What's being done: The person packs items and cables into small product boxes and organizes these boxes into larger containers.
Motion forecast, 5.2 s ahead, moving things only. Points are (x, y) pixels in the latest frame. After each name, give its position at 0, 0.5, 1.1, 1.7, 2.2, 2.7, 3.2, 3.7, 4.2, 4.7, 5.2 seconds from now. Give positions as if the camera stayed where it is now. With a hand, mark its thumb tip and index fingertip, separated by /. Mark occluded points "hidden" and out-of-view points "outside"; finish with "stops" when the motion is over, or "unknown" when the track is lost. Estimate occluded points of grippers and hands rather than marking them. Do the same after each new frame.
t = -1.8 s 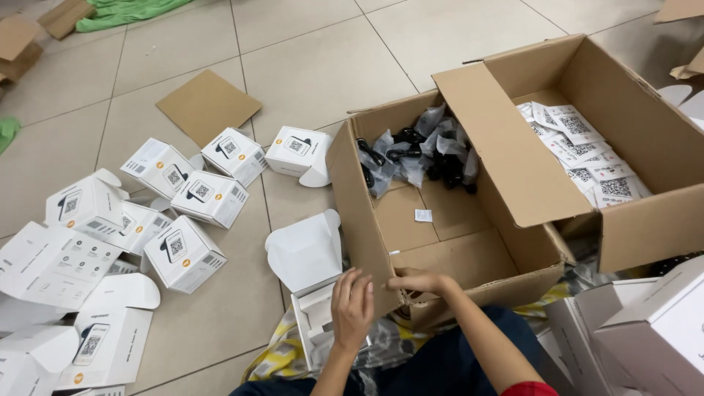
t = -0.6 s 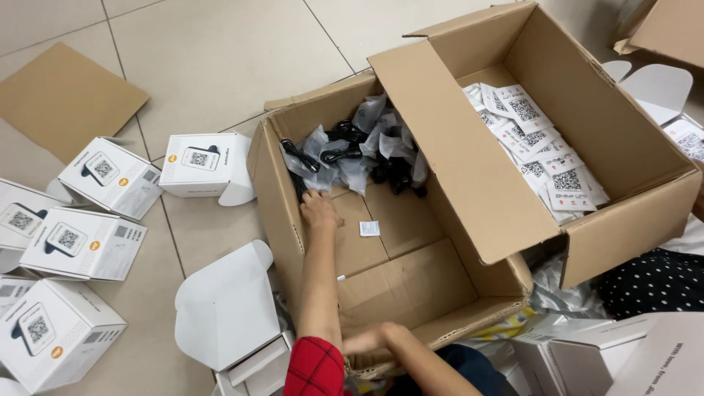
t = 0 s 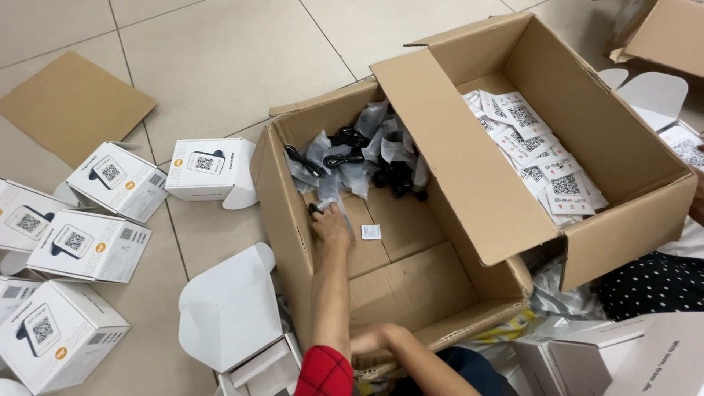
coiled black cable: (315, 210) (342, 230) (362, 225) (259, 390) outside outside outside outside stops
adapter in translucent wrapper: (330, 200) (372, 239) (359, 243) (241, 366) outside outside outside outside outside outside outside
left hand: (350, 237)/(332, 205) (366, 240)/(367, 231) (385, 250)/(383, 230) (206, 361)/(251, 365) outside outside outside outside outside outside outside
right hand: (334, 360)/(332, 317) (334, 358)/(330, 335) (337, 358)/(335, 345) (336, 336)/(338, 317) outside (334, 390)/(328, 384) outside outside outside outside outside/(289, 394)

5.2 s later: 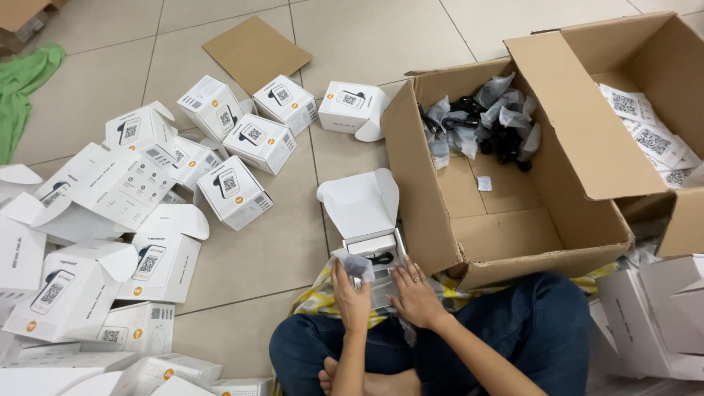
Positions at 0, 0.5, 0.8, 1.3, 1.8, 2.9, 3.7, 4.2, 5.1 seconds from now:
adapter in translucent wrapper: (357, 267) (378, 268) (379, 264) (378, 269) (376, 265) (377, 263) (371, 256) hidden hidden
left hand: (367, 275)/(339, 258) (371, 277)/(371, 259) (369, 275)/(371, 250) (367, 274)/(370, 254) (369, 274)/(365, 255) (373, 274)/(361, 249) (370, 268)/(366, 264) (371, 261)/(364, 255) (368, 242)/(346, 228)

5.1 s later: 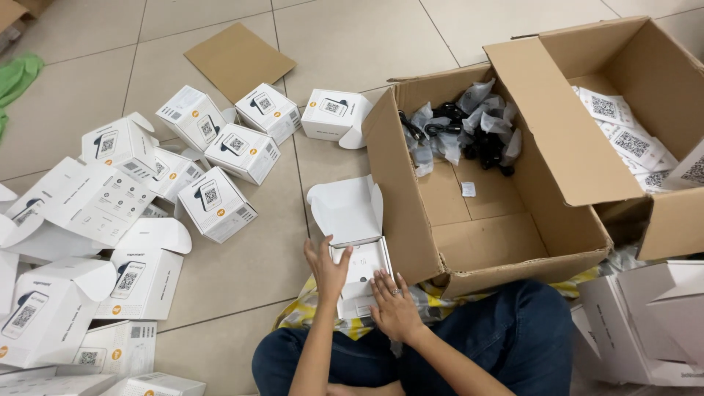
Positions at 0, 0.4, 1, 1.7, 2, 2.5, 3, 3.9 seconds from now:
white product box: (360, 267) (354, 265) (363, 270) (367, 271) (355, 254) (357, 265) (361, 270) (350, 276)
left hand: (353, 250)/(331, 236) (339, 248)/(315, 237) (351, 285)/(345, 271) (349, 285)/(345, 274) (352, 277)/(328, 259) (328, 281)/(312, 280) (342, 286)/(336, 285) (289, 279)/(276, 265)
right hand: (371, 306)/(374, 278) (373, 303)/(370, 276) (389, 281)/(403, 259) (399, 253)/(402, 247) (382, 250)/(387, 256) (385, 260)/(391, 261) (389, 270)/(392, 268) (399, 272)/(395, 260)

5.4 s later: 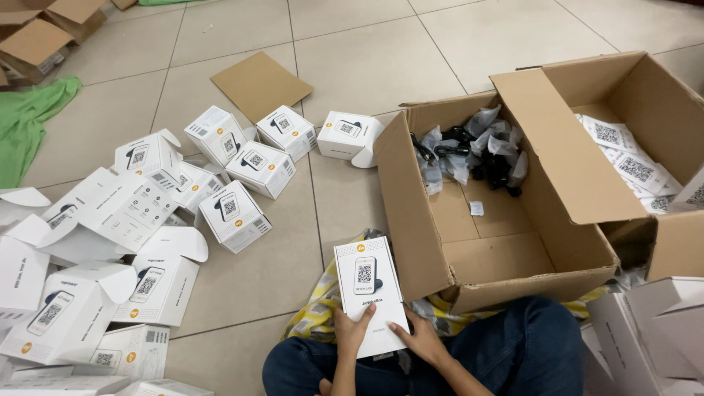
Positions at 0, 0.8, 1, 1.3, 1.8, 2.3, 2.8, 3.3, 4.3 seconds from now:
white product box: (370, 293) (370, 296) (370, 295) (372, 293) (373, 290) (377, 286) (376, 283) (364, 280) (592, 287)
left hand: (374, 306)/(351, 306) (370, 303)/(347, 311) (371, 305)/(349, 310) (381, 332)/(349, 303) (381, 328)/(347, 312) (384, 331)/(352, 318) (358, 297)/(359, 308) (348, 296)/(350, 301) (531, 329)/(531, 298)
right hand: (391, 325)/(401, 303) (390, 326)/(403, 302) (386, 332)/(398, 302) (386, 332)/(398, 302) (394, 324)/(404, 303) (397, 323)/(405, 307) (395, 324)/(400, 309) (402, 316)/(399, 306) (480, 349)/(486, 333)

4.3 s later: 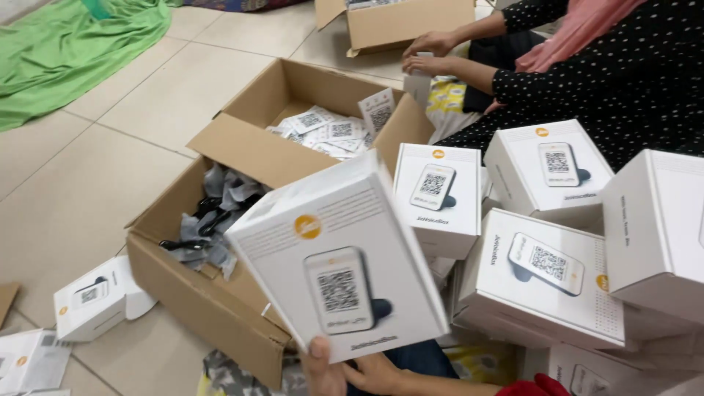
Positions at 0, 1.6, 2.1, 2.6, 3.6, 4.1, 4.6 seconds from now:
left hand: (317, 343)/(322, 302) outside unknown

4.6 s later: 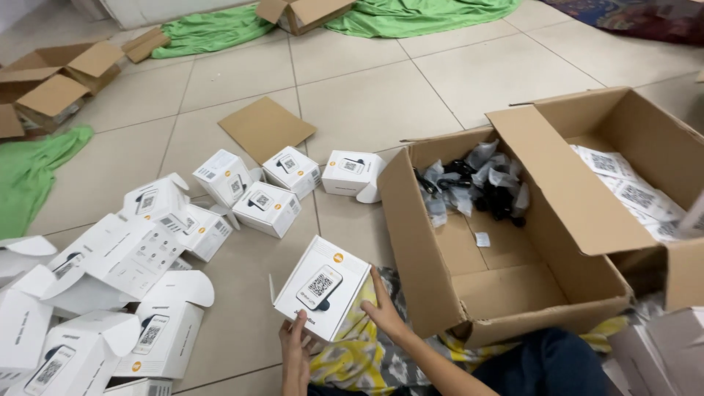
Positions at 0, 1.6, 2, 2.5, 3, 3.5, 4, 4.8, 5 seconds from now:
white product box: (322, 288) (406, 334) (385, 303) (385, 315) (382, 311) (381, 310) (380, 315) (373, 285) (373, 285)
left hand: (305, 315)/(299, 317) (381, 357)/(385, 346) (399, 314)/(375, 284) (398, 327)/(370, 296) (393, 344)/(393, 340) (401, 336)/(390, 330) (396, 325)/(389, 323) (468, 272)/(453, 265) (460, 243)/(450, 229)

